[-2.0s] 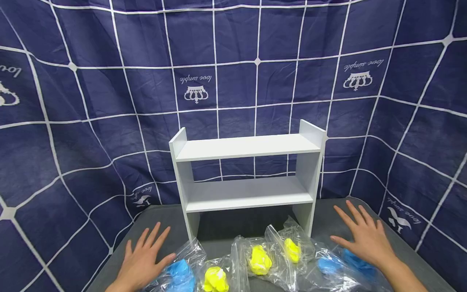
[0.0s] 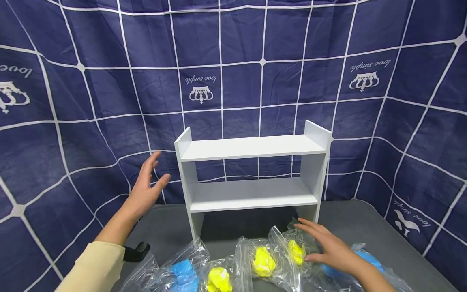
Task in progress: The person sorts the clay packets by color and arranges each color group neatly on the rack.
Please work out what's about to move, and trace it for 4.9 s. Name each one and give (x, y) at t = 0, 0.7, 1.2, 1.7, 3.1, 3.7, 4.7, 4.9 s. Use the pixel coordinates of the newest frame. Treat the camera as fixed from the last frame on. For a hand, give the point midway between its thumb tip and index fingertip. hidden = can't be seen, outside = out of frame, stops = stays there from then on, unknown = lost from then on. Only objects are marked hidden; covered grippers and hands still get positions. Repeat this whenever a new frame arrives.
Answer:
yellow clay packet in clear bag: (296, 252) (296, 252) (296, 252) (296, 253) (303, 235) (306, 210) (292, 129) (290, 129)
left hand: (160, 164) (172, 124) (181, 129) (179, 136) (179, 139) stops
right hand: (298, 246) (293, 251) (292, 255) (291, 258) (302, 239) (307, 212) (293, 128) (292, 126)

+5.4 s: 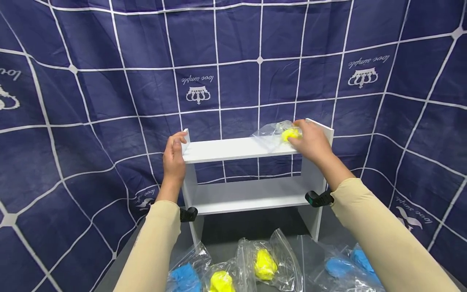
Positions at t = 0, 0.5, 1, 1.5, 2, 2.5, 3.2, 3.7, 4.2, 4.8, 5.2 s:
yellow clay packet in clear bag: (265, 264) (265, 264) (265, 264) (265, 264) (265, 264) (264, 263) (265, 264) (266, 264) (269, 253) (268, 235) (263, 215)
right hand: (292, 129) (293, 129) (306, 147) (276, 202) (259, 252) (260, 265) (259, 269) (261, 267) (267, 254) (270, 234) (268, 213)

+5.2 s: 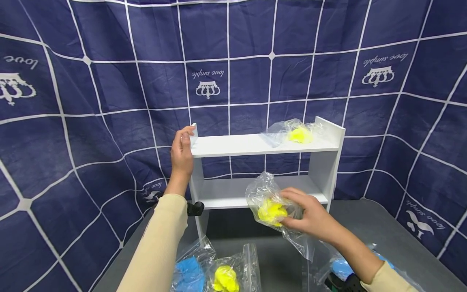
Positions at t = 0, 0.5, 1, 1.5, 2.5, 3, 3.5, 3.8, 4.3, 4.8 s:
yellow clay packet in clear bag: (271, 213) (264, 178) (260, 139) (263, 125) (264, 138) stops
right hand: (276, 211) (271, 177) (268, 136) (267, 122) (263, 132) (265, 127) (267, 142) (265, 163) (258, 195) (231, 236)

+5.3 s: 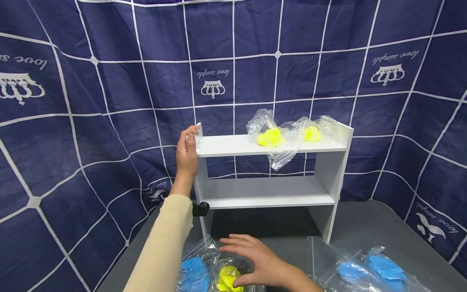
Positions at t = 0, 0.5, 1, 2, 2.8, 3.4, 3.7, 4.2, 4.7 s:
yellow clay packet in clear bag: (230, 278) (230, 278) (232, 279) (230, 280) (229, 240) (226, 170) (227, 129) (232, 121) (231, 135)
right hand: (223, 272) (222, 281) (226, 283) (223, 285) (226, 244) (224, 172) (223, 130) (228, 120) (227, 133)

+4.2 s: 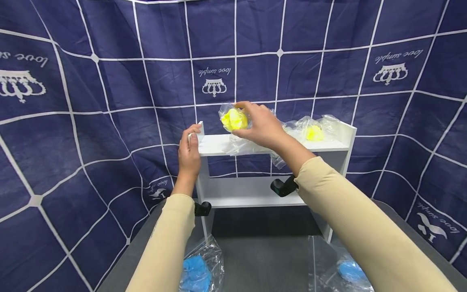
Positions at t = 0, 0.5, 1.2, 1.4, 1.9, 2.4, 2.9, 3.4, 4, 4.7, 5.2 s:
yellow clay packet in clear bag: (234, 120) (233, 134) stops
right hand: (230, 119) (229, 132) (227, 128) (230, 127) (243, 147) (284, 184) (304, 220) (339, 246) (347, 276) stops

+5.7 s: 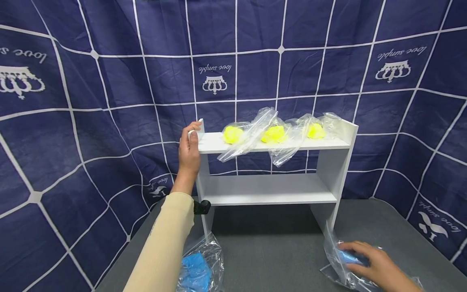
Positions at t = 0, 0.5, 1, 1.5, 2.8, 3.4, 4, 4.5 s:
blue clay packet in clear bag: (352, 258) (344, 241) (333, 224) (325, 194) (307, 185) (309, 186) stops
right hand: (343, 261) (335, 242) (325, 225) (320, 195) (303, 184) (307, 182) (320, 189) (341, 211)

